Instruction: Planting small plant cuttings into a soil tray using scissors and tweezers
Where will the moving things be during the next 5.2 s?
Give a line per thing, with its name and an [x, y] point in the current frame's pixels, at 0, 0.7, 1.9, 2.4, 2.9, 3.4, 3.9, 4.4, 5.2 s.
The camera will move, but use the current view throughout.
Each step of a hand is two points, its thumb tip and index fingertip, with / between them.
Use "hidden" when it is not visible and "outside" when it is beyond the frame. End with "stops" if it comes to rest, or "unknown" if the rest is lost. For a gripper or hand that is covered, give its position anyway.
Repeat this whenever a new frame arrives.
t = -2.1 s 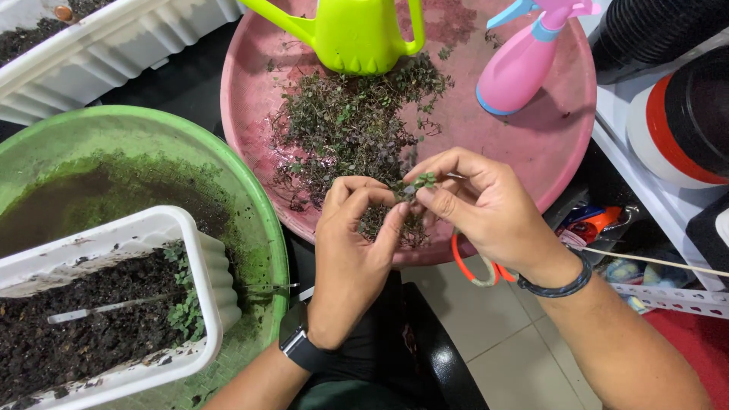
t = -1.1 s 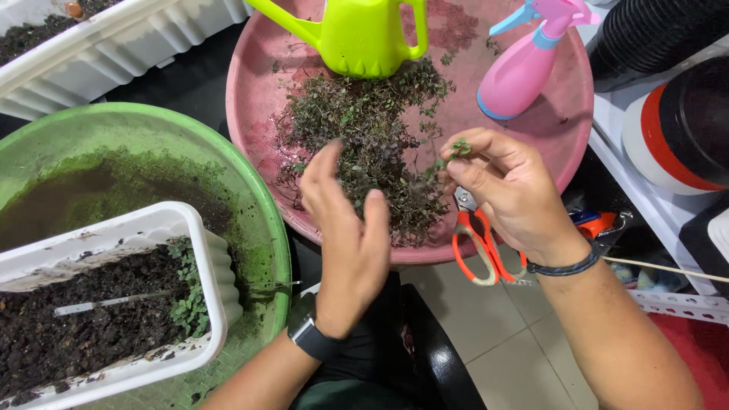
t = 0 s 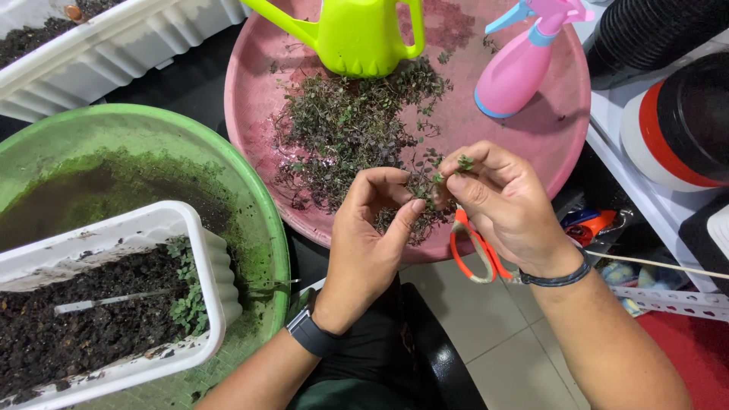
orange-handled scissors: [465, 221] [465, 221] [466, 214] [529, 210] [424, 296] [405, 301] [399, 294] [399, 282] [433, 225]
small leafy plant cutting: [444, 175] [447, 178] [361, 198] [347, 224] [347, 255] [352, 245] [356, 245] [365, 244] [262, 385]
left hand: [418, 203]/[408, 182] [410, 192]/[407, 192] [384, 203]/[374, 196] [374, 221]/[363, 213] [367, 241]/[357, 243] [366, 233]/[360, 238] [363, 239]/[365, 239] [369, 241]/[371, 240] [279, 371]/[261, 364]
right hand: [453, 183]/[454, 173] [447, 189]/[451, 182] [465, 253]/[476, 221] [537, 260]/[548, 212] [411, 362]/[416, 288] [390, 360]/[395, 288] [385, 356]/[387, 287] [384, 332]/[390, 280] [415, 268]/[421, 249]

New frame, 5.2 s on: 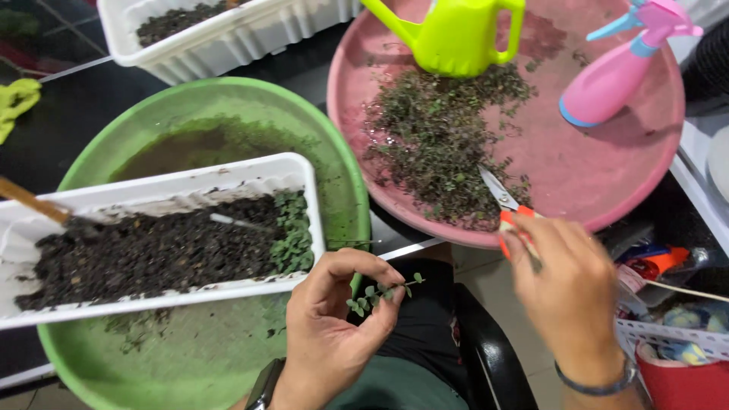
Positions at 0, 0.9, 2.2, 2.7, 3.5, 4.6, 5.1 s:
metal tweezers: [353, 245] [353, 245] [353, 245] [368, 249] [360, 233] [319, 247] [321, 250]
small leafy plant cutting: [384, 294] [275, 288] [149, 303] [161, 251] [179, 234] [217, 276] [245, 273]
left hand: [398, 286]/[385, 277] [249, 331]/[242, 309] [174, 302]/[161, 297] [180, 259]/[177, 239] [182, 255]/[164, 216] [219, 286]/[194, 253] [230, 293]/[204, 264]
right hand: [502, 241]/[510, 224] [311, 292]/[308, 287] [309, 303]/[324, 316] [363, 250]/[361, 247] [360, 237]/[360, 223] [337, 241]/[350, 229] [334, 248]/[349, 235]

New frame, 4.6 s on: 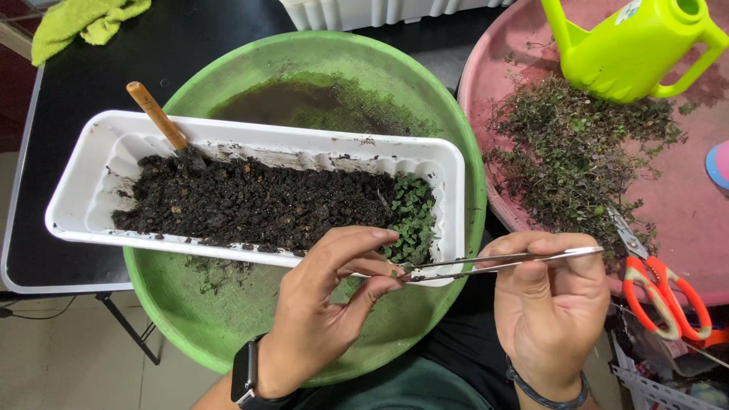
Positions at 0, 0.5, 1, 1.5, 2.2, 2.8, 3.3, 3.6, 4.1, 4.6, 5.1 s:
metal tweezers: [501, 263] [502, 267] [506, 269] [508, 276] [507, 278] [521, 220] [480, 209] [465, 203] [449, 201] [432, 203] [411, 206]
thin translucent plastic dropper: [383, 199] [383, 199] [383, 199] [383, 199] [383, 199] [387, 203] [391, 206] [386, 202] [379, 195] [363, 187] [356, 185]
small leafy plant cutting: [401, 269] [416, 270] [434, 263] [440, 283] [445, 281] [452, 219] [422, 213] [420, 210] [411, 208] [400, 209] [393, 209]
left hand: [394, 278]/[385, 239] [400, 287]/[392, 253] [400, 284]/[401, 285] [402, 290]/[397, 294] [402, 290]/[396, 292] [393, 219]/[403, 193] [395, 207]/[398, 205] [406, 198]/[396, 201] [399, 189]/[387, 195] [382, 184]/[371, 185] [378, 181]/[366, 184]
right hand: [531, 264]/[538, 253] [524, 270]/[534, 259] [537, 272]/[544, 261] [534, 282]/[542, 268] [529, 282]/[538, 270] [520, 218]/[542, 218] [474, 207]/[486, 206] [461, 199]/[467, 199] [440, 199]/[444, 197] [418, 201]/[421, 199] [410, 190]/[412, 207]

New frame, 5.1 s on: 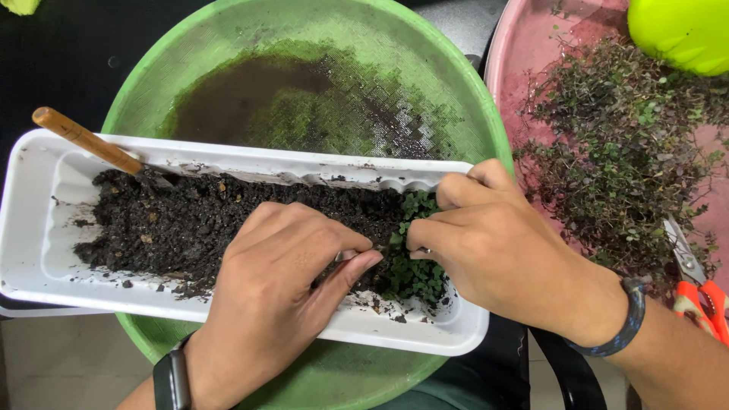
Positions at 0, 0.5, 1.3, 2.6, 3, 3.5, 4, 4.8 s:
metal tweezers: [424, 251] [428, 246] [436, 237] [463, 214] [451, 216] [441, 211] [437, 211] [434, 215]
thin translucent plastic dropper: [351, 254] [345, 252] [333, 245] [331, 224] [354, 208] [358, 206] [367, 215] [374, 211]
left hand: [380, 256]/[364, 258] [368, 252]/[355, 254] [362, 249]/[350, 248] [350, 228]/[340, 225] [360, 218]/[355, 212] [363, 218]/[358, 211] [371, 225]/[368, 222] [387, 215]/[390, 216]
right hand: [422, 233]/[425, 253] [424, 243]/[440, 262] [434, 242]/[439, 241] [469, 214]/[466, 208] [464, 224]/[461, 224] [462, 211]/[455, 220] stops

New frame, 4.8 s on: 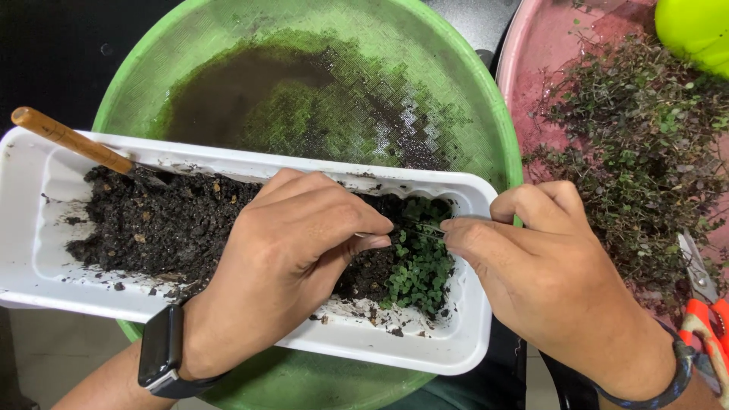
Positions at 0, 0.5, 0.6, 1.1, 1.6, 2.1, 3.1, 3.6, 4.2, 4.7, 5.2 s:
metal tweezers: [436, 230] [435, 230] [435, 231] [434, 228] [434, 228] [431, 225] [433, 234] [449, 249] [435, 246] [448, 245] [447, 245]
thin translucent plastic dropper: [370, 235] [378, 239] [383, 240] [393, 237] [406, 235] [395, 226] [391, 227] [382, 218] [379, 218] [383, 215] [386, 220]
left hand: [384, 235]/[387, 237] [390, 238]/[396, 240] [388, 233]/[400, 241] [377, 236]/[392, 243] [376, 242]/[400, 244] [398, 231]/[396, 235] [407, 230]/[382, 237] [400, 220]/[389, 226] [401, 223]/[385, 225] [400, 226]/[382, 224] [415, 229]/[381, 226]
right hand: [466, 228]/[456, 242] [465, 228]/[456, 245] [467, 224]/[459, 244] [462, 223]/[456, 239] [465, 221]/[455, 240] [455, 223]/[451, 238] [453, 231]/[448, 238] [462, 251]/[459, 243] [450, 249]/[448, 252] [458, 250]/[459, 245] [460, 251]/[459, 249]

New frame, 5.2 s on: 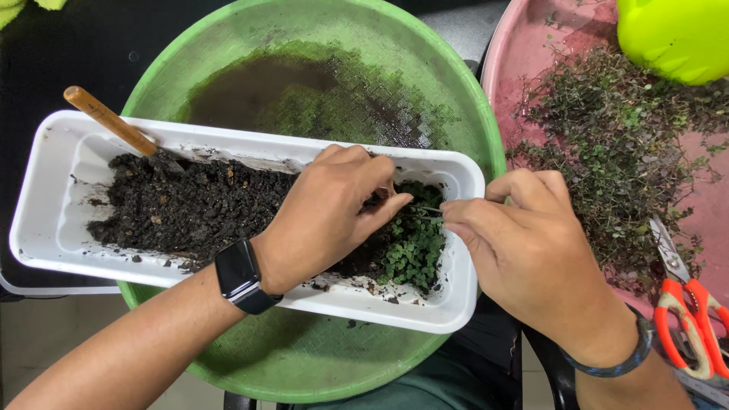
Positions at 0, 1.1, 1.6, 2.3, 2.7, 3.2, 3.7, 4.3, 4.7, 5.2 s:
metal tweezers: [437, 213] [450, 206] [556, 236] [498, 293] [488, 289] stops
small leafy plant sprig: hidden hidden hidden hidden hidden hidden [659, 228] [676, 211] outside outside
left hand: [410, 202]/[380, 198] [402, 231]/[399, 174] [346, 268]/[321, 275] [462, 404]/[429, 388] outside outside outside/[526, 396] [532, 409]/[524, 393] outside [702, 240]/outside
right hand: [449, 218]/[448, 217] [460, 211]/[455, 198] [575, 243]/[603, 241] [501, 299]/[502, 283] [581, 361]/[562, 342] [633, 383]/[621, 375] [646, 241]/[653, 219] [685, 219]/[688, 216] outside outside

